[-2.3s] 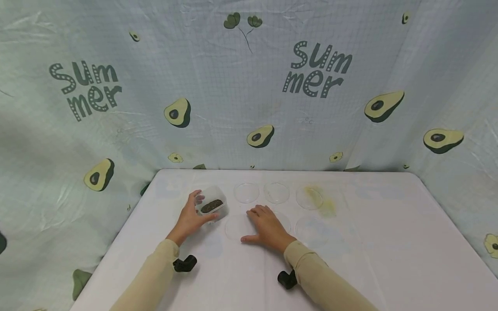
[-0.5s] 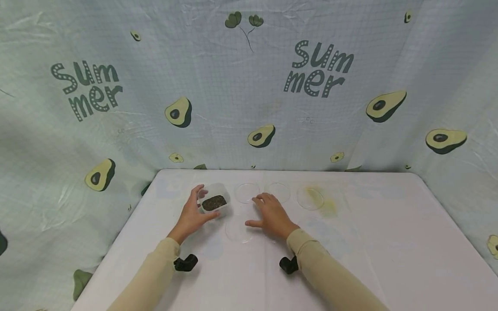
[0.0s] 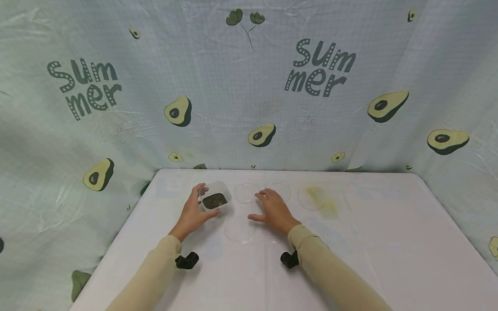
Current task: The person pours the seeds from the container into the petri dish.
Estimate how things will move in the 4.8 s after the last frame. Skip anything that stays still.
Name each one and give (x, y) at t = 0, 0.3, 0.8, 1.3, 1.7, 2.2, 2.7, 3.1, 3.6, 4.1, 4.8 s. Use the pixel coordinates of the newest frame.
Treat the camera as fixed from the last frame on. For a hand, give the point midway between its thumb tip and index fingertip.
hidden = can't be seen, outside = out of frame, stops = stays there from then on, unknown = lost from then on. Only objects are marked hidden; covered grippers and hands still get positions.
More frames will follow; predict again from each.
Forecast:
small translucent plastic seed container: (214, 196) (215, 195) (215, 193) (218, 190) (219, 189) (223, 188) (225, 186) (227, 186) (229, 185) (231, 184) (233, 184)
right hand: (249, 206) (249, 204) (249, 199) (248, 194) stops

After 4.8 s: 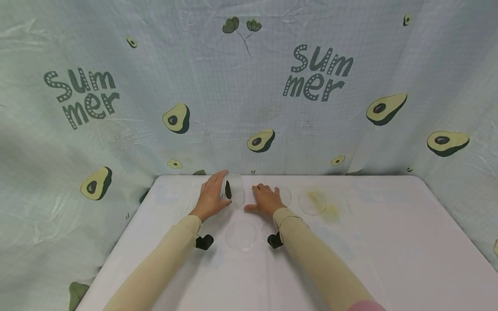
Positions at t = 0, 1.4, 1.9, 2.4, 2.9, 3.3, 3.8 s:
left hand: (226, 186) (231, 186) (232, 186) (235, 185) stops

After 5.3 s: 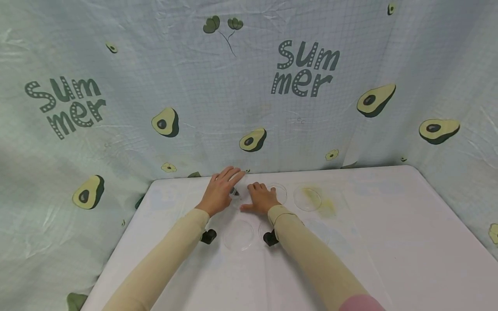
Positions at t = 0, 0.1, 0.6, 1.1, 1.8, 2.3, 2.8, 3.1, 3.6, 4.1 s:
small translucent plastic seed container: hidden (236, 186) (237, 185) (237, 184) (237, 184) (236, 183) (235, 184) (232, 184) (230, 186) (224, 186)

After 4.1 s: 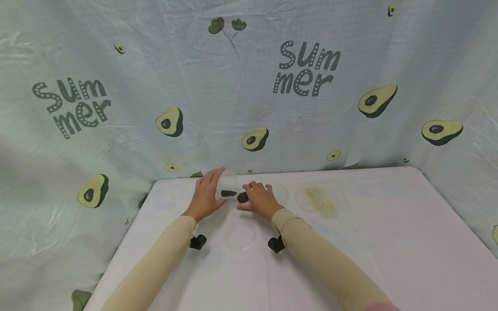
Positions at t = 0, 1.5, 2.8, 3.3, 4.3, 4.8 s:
small translucent plastic seed container: (226, 186) (215, 195) (211, 201) stops
left hand: (222, 184) (211, 191) (203, 199) (209, 196) (212, 194) (213, 194)
right hand: (237, 198) (235, 208) (233, 230) (234, 234) stops

